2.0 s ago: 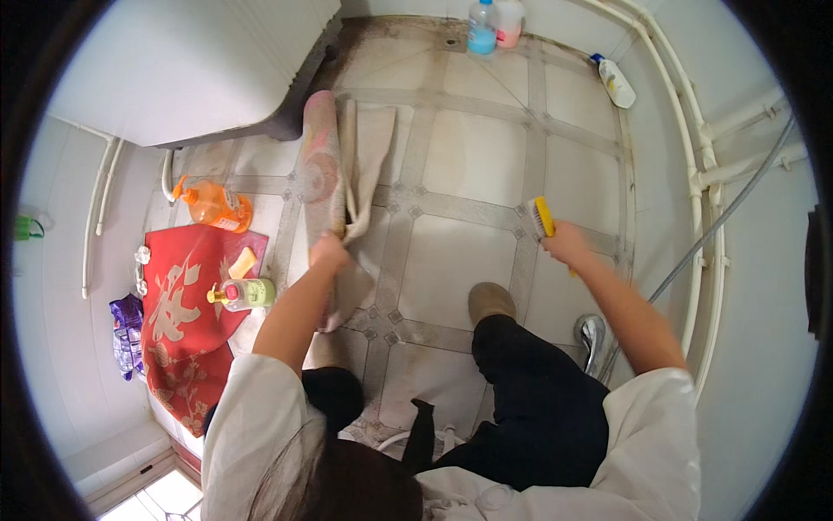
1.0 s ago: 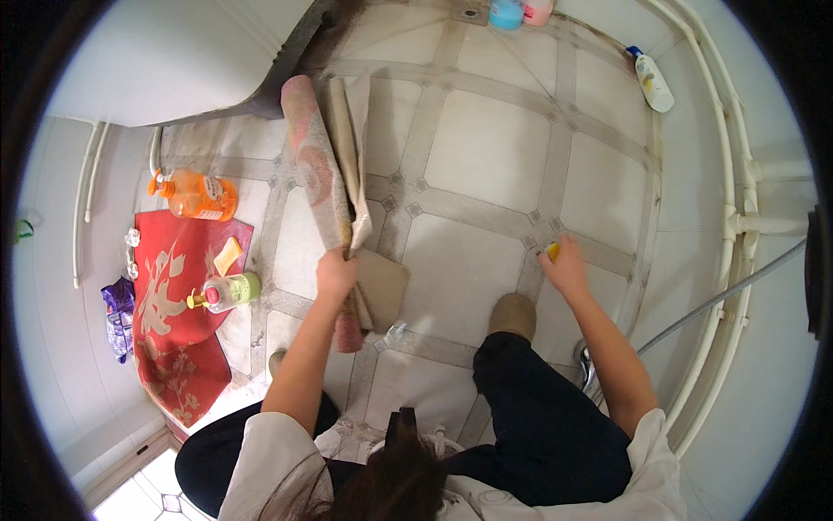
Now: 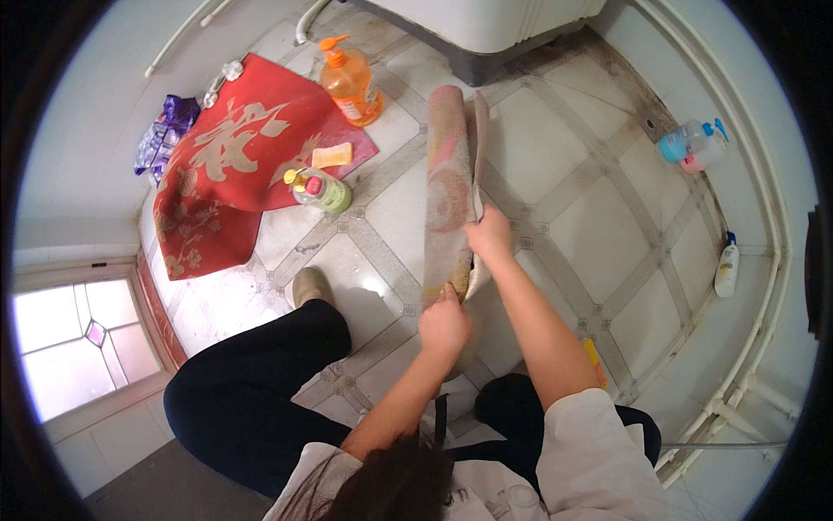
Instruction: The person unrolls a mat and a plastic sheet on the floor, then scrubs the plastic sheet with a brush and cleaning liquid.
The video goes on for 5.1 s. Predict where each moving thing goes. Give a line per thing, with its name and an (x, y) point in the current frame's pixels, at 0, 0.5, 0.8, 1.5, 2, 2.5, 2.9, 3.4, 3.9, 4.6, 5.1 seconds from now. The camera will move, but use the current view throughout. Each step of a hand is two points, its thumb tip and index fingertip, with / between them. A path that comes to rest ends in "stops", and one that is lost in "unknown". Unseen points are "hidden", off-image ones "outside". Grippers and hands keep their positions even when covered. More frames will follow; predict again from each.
pink patterned mat with beige plastic backing: (453, 221) (386, 253) (425, 246) (577, 182) (527, 196) (544, 286) (585, 251) (622, 186) (567, 244) (560, 236) (551, 273)
left hand: (457, 309)/(445, 283) (418, 339)/(390, 305) (466, 323)/(437, 286) (586, 241)/(580, 208) (553, 287)/(549, 269) (495, 294)/(520, 276) (532, 241)/(556, 230) (572, 170)/(589, 164) (499, 260)/(508, 232) (445, 191)/(426, 171) (427, 244)/(405, 222)
right hand: (467, 223)/(471, 209) (403, 265)/(408, 248) (453, 253)/(454, 239) (599, 169)/(598, 166) (517, 219)/(517, 196) (553, 322)/(558, 305) (587, 279)/(592, 263) (616, 208)/(619, 196) (561, 275)/(563, 258) (573, 274)/(574, 254) (566, 313)/(563, 293)

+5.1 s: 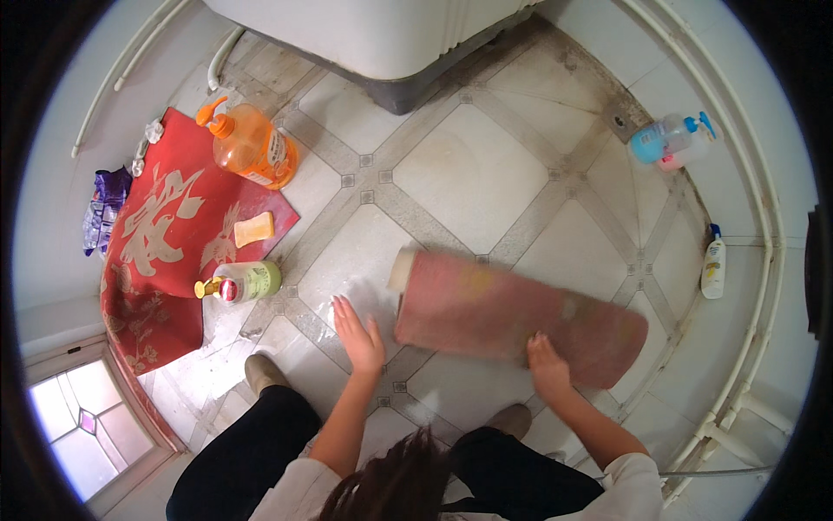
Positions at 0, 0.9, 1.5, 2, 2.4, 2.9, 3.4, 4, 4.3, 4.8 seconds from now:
pink patterned mat with beige plastic backing: (518, 319) (503, 347) (518, 346) (536, 351) (531, 358) (515, 341) (524, 329) (552, 304) (559, 303) (604, 322)
left hand: (372, 318)/(343, 299) (454, 324)/(445, 300) (453, 323)/(446, 297) (451, 323)/(447, 295) (451, 314)/(444, 288) (461, 257)/(454, 225) (495, 357)/(482, 340) (542, 305)/(529, 311) (536, 300)/(530, 302) (512, 276)/(504, 283)
right hand: (539, 360)/(533, 340) (430, 230)/(423, 198) (528, 314)/(520, 288) (630, 206)/(646, 196) (573, 393)/(589, 353) (534, 400)/(549, 368) (581, 365)/(587, 337) (609, 314)/(609, 306) (628, 302)/(625, 303) (664, 339)/(660, 340)

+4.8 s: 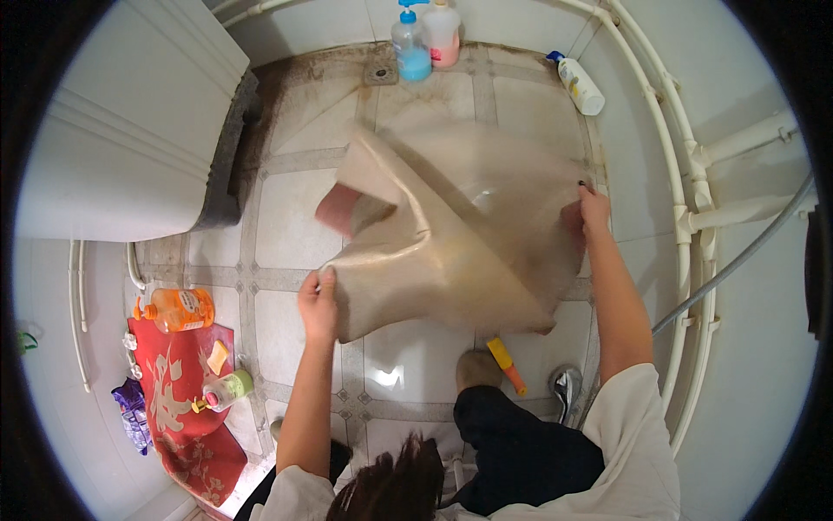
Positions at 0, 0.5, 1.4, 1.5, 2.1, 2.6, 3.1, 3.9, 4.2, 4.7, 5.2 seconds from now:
pink patterned mat with beige plastic backing: (456, 234) (439, 247) (425, 252) (429, 252) (424, 261) (414, 268) (407, 272) (384, 261) stops
yellow scrub brush: (506, 365) (506, 365) (506, 365) (506, 365) (507, 369) (543, 369) (509, 335) (347, 332) (340, 393) (258, 383) (202, 403)
left hand: (330, 271)/(336, 278) (277, 335)/(283, 336) (278, 365)/(278, 373) (281, 366)/(281, 373) (296, 380)/(296, 386) (277, 381)/(270, 379) (364, 353)/(335, 336) (259, 403)/(252, 389) (287, 393)/(279, 381) (215, 408)/(209, 403) (202, 374)/(213, 376)
right hand: (580, 187)/(582, 192) (611, 223)/(613, 224) (619, 256)/(609, 258) (620, 257)/(607, 257) (518, 376)/(524, 355) (551, 373)/(561, 361) (532, 338)/(540, 314) (403, 308)/(404, 290) (406, 358)/(422, 348) (301, 353)/(305, 341) (226, 376)/(236, 392)

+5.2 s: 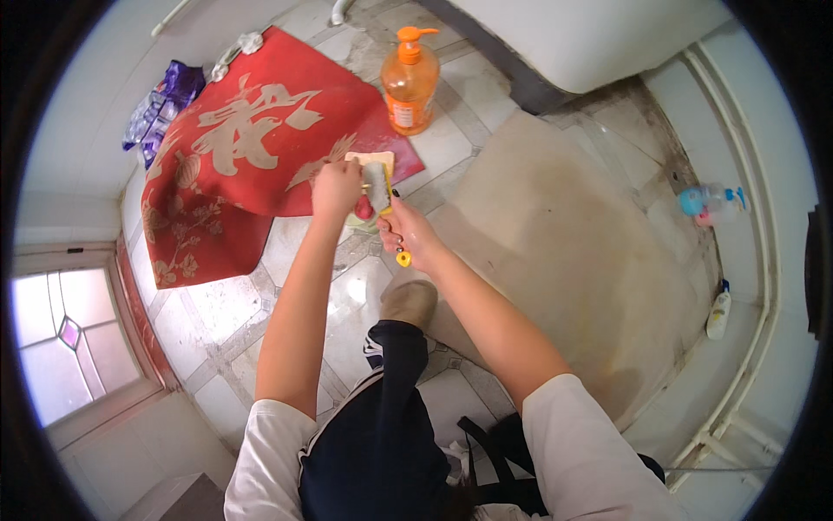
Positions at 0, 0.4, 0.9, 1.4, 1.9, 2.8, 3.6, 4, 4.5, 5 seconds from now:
yellow scrub brush: (384, 204) (381, 211) (470, 245) (476, 279) (451, 307) (446, 324) (473, 182) (453, 261) (495, 197) (653, 257)
left hand: (354, 160)/(355, 173) (355, 162)/(355, 174) (340, 161)/(334, 147) (383, 272)/(373, 242) (397, 292)/(400, 278) (392, 280)/(400, 259) (407, 314)/(412, 286) (408, 316)/(412, 289) (405, 303)/(411, 276) (504, 253)/(489, 223)
right hand: (393, 197)/(385, 224) (392, 199)/(385, 227) (471, 260)/(478, 235) (484, 286)/(494, 294) (457, 307)/(473, 289) (458, 346)/(445, 324) (481, 200)/(490, 207) (469, 274)/(470, 273) (501, 212)/(502, 208) (648, 259)/(644, 261)

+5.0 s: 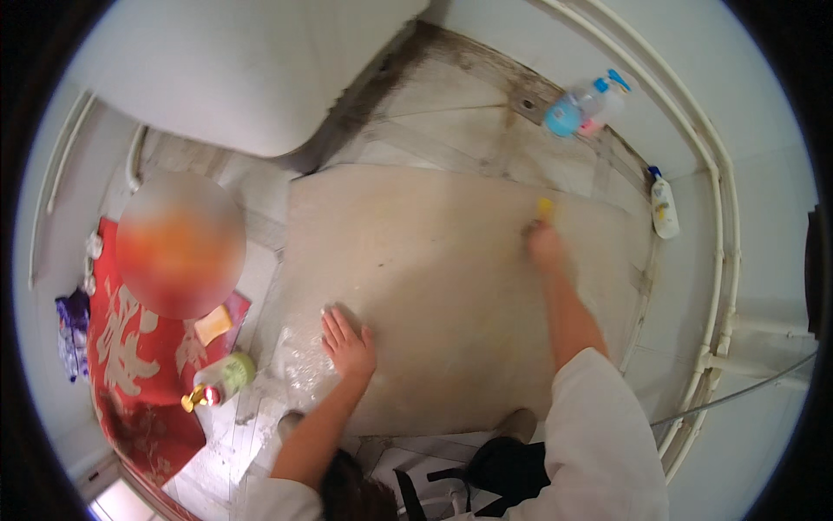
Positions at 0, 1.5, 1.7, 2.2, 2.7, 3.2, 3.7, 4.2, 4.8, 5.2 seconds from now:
yellow scrub brush: (544, 215) (594, 223) (619, 217) (602, 357) (595, 400) (605, 390) (580, 434) (565, 430) (525, 428) (532, 410)
left hand: (368, 329)/(337, 310) (350, 316)/(317, 317) (358, 315)/(326, 315) (345, 313)/(315, 312) (356, 301)/(322, 303) (369, 298)/(333, 299) unknown
right hand: (538, 224)/(536, 225) (590, 234)/(590, 234) (619, 226)/(619, 221) (595, 366)/(601, 355) (584, 403)/(603, 404) (597, 397)/(600, 399) (569, 441)/(567, 443) (556, 439)/(574, 433) (513, 446)/(538, 420) (520, 427)/(545, 400)

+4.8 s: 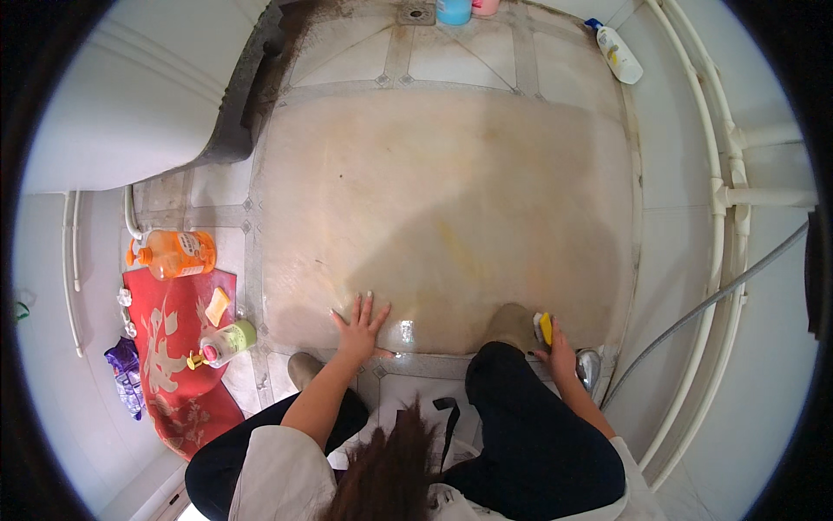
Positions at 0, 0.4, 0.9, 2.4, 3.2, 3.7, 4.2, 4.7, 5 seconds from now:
yellow scrub brush: (545, 332) (546, 309) (506, 231) (269, 241) (300, 202) (315, 323) (393, 325) (424, 320) (348, 340)
left hand: (391, 358)/(388, 305) (388, 338)/(384, 282) (292, 337)/(286, 308) (125, 233)/(113, 231) (289, 338)/(281, 318) (275, 335)/(274, 321) (278, 346)/(262, 320) (287, 339)/(282, 307) (292, 334)/(289, 301)
right hand: (537, 356)/(556, 319) (539, 332)/(558, 294) (516, 248)/(517, 214) (282, 246)/(265, 228) (309, 219)/(324, 220) (327, 322)/(331, 314) (414, 336)/(386, 328) (440, 335)/(418, 318) (362, 358)/(354, 343)

